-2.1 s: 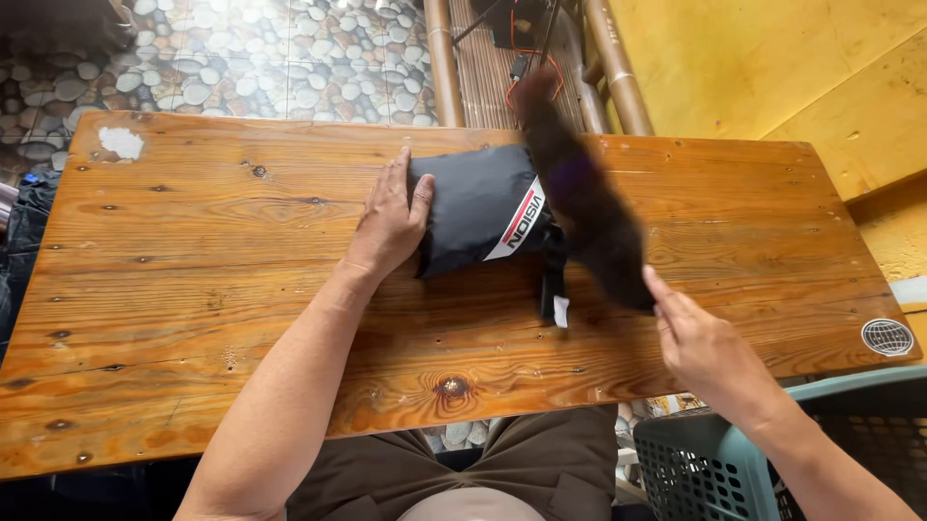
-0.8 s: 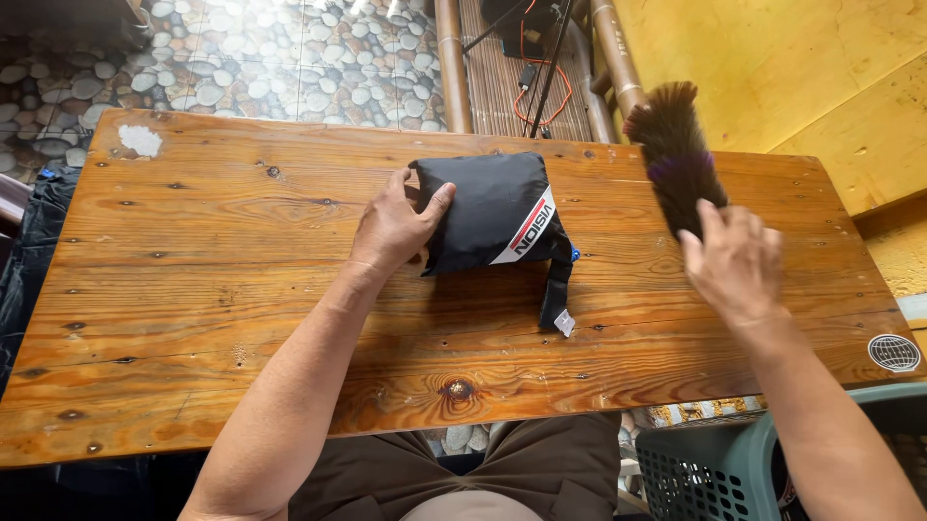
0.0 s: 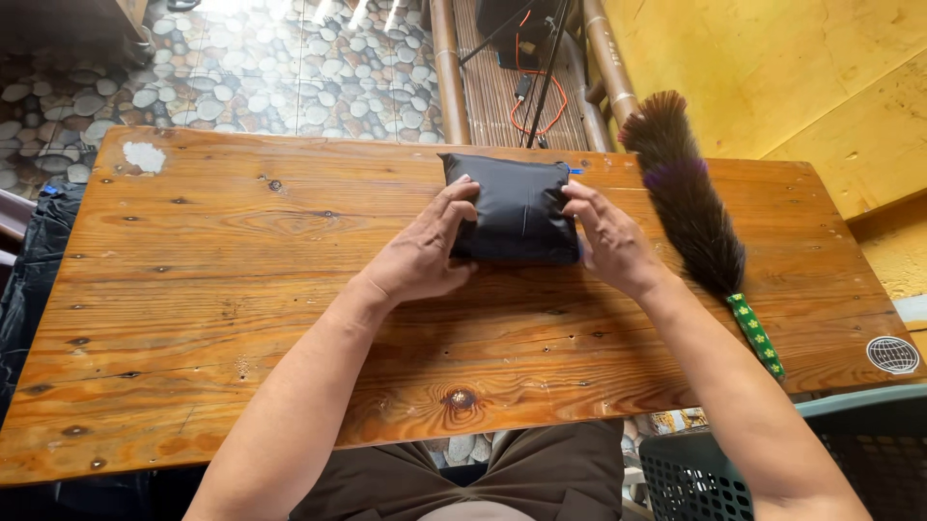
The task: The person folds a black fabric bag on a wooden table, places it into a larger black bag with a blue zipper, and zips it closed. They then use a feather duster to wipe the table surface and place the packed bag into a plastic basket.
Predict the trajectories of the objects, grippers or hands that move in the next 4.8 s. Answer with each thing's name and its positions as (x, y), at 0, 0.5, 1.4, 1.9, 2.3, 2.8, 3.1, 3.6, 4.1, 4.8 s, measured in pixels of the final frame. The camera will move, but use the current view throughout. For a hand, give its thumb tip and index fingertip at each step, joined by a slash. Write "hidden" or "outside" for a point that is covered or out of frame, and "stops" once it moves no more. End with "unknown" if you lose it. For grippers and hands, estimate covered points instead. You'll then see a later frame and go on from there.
black VISION pouch: (511, 210) (513, 204) (513, 204) (513, 204) (513, 204) (513, 204) (513, 204) (502, 173) (522, 169) (499, 207)
feather duster with green handle: (698, 229) (704, 229) (576, 230) (638, 245) (518, 298) (785, 216) (803, 223) (801, 237) stops
left hand: (471, 265)/(472, 220) (483, 229)/(454, 204) (480, 229)/(449, 208) (481, 231)/(450, 195) (480, 232)/(465, 216) (480, 231)/(450, 194) (480, 232)/(450, 194) (469, 206)/(439, 170) (471, 215)/(459, 178) (436, 166)/(436, 171)
right hand: (579, 238)/(565, 213) (728, 291)/(757, 295) (648, 314)/(632, 269) (662, 342)/(669, 298) (613, 383)/(601, 327) (797, 277)/(818, 268) (785, 274)/(840, 244) (544, 163)/(549, 170) (550, 177)/(557, 155) (514, 215)/(523, 170)

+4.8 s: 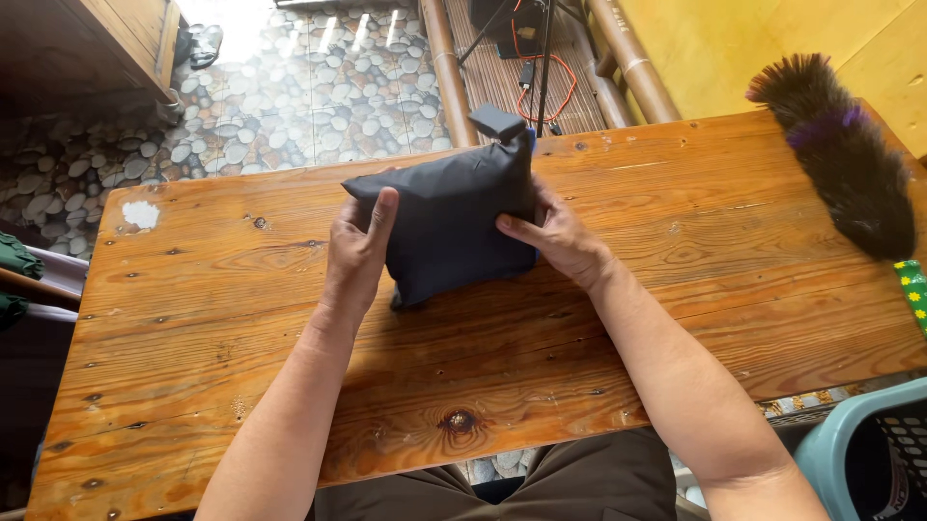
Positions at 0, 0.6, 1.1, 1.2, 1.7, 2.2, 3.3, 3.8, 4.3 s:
black VISION pouch: (452, 220) (459, 231) (470, 211) (480, 199) (493, 218) (474, 208) (629, 287) outside outside
left hand: (389, 185)/(398, 189) (403, 192)/(403, 197) (434, 210)/(425, 191) (455, 222)/(442, 212) (463, 254)/(455, 199) (405, 218)/(409, 188) (518, 247)/(526, 255) outside outside
right hand: (489, 221)/(495, 171) (510, 180)/(498, 171) (527, 160)/(522, 160) (540, 150)/(530, 158) (617, 137)/(527, 168) (563, 188)/(545, 129) (665, 248)/(654, 230) outside outside

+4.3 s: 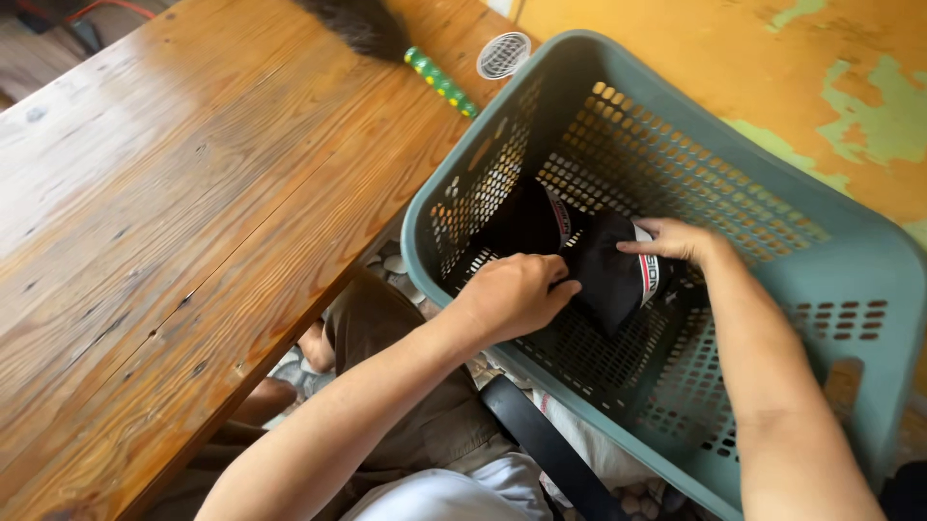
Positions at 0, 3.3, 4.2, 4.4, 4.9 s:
left hand: (573, 289)/(559, 284) outside outside outside outside
right hand: (613, 251)/(619, 227) (176, 106)/(154, 97) outside outside outside

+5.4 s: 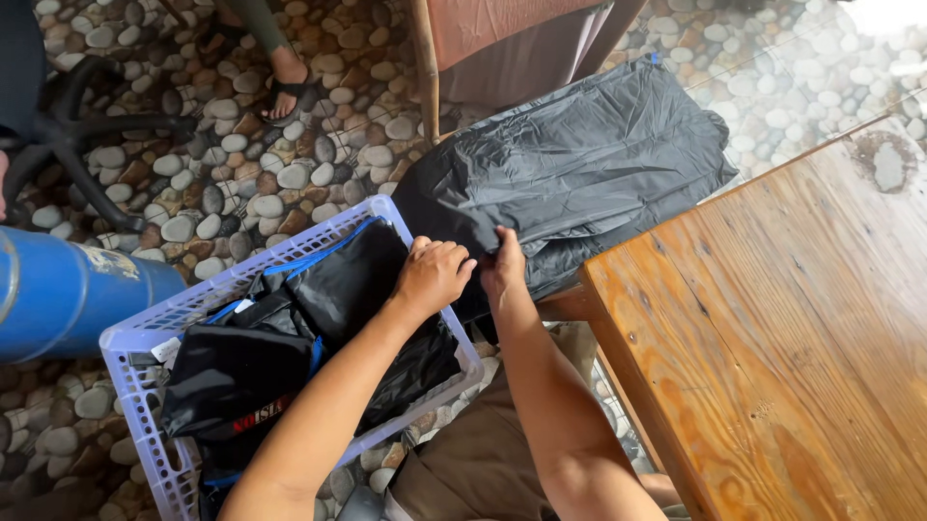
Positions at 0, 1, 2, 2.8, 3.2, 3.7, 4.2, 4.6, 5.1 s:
dark gray folded waterproof fabric: (558, 174) (578, 161) (574, 174) (580, 167) (583, 174) (577, 169) (572, 169) (558, 170) (522, 188)
left hand: (472, 263)/(465, 260) (456, 177)/(431, 163) (447, 184)/(432, 163) (481, 211)/(450, 218) (467, 192)/(455, 189) (458, 156)/(445, 159) (447, 178)/(435, 175) (484, 215)/(463, 219) (427, 215)/(420, 199)
right hand: (497, 223)/(496, 230) (501, 257)/(510, 276) (510, 262)/(521, 281) (510, 262)/(515, 276) (510, 252)/(511, 270) (533, 247)/(518, 276) (518, 231)/(509, 249) (513, 242)/(508, 242) (511, 243)/(498, 246)

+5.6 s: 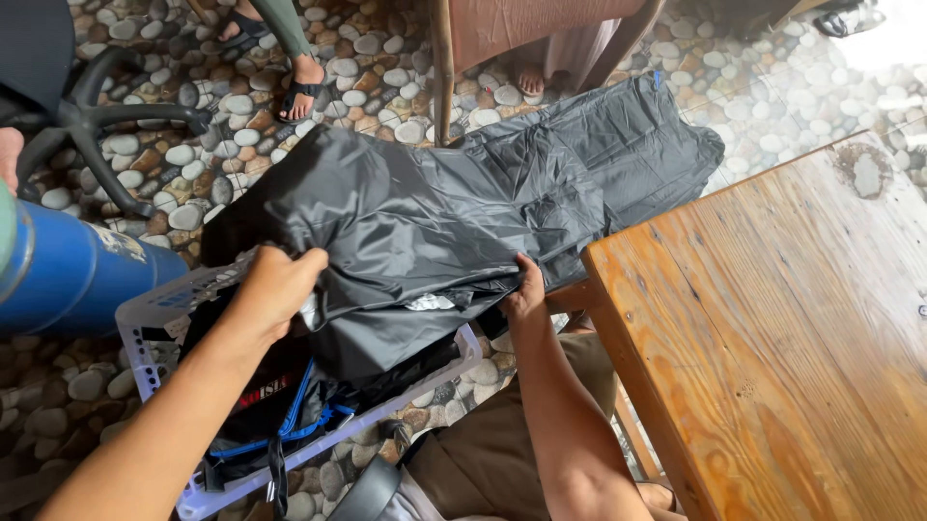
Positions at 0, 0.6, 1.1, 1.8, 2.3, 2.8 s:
dark gray folded waterproof fabric: (442, 224) (404, 227) (685, 280) outside outside outside
left hand: (323, 261)/(321, 243) (214, 259)/(206, 265) (437, 203)/(428, 186) (837, 276)/(867, 212) (830, 509)/(885, 478) outside/(903, 497)
right hand: (514, 250)/(503, 257) (541, 192)/(544, 159) (872, 355)/(885, 335) outside outside unknown

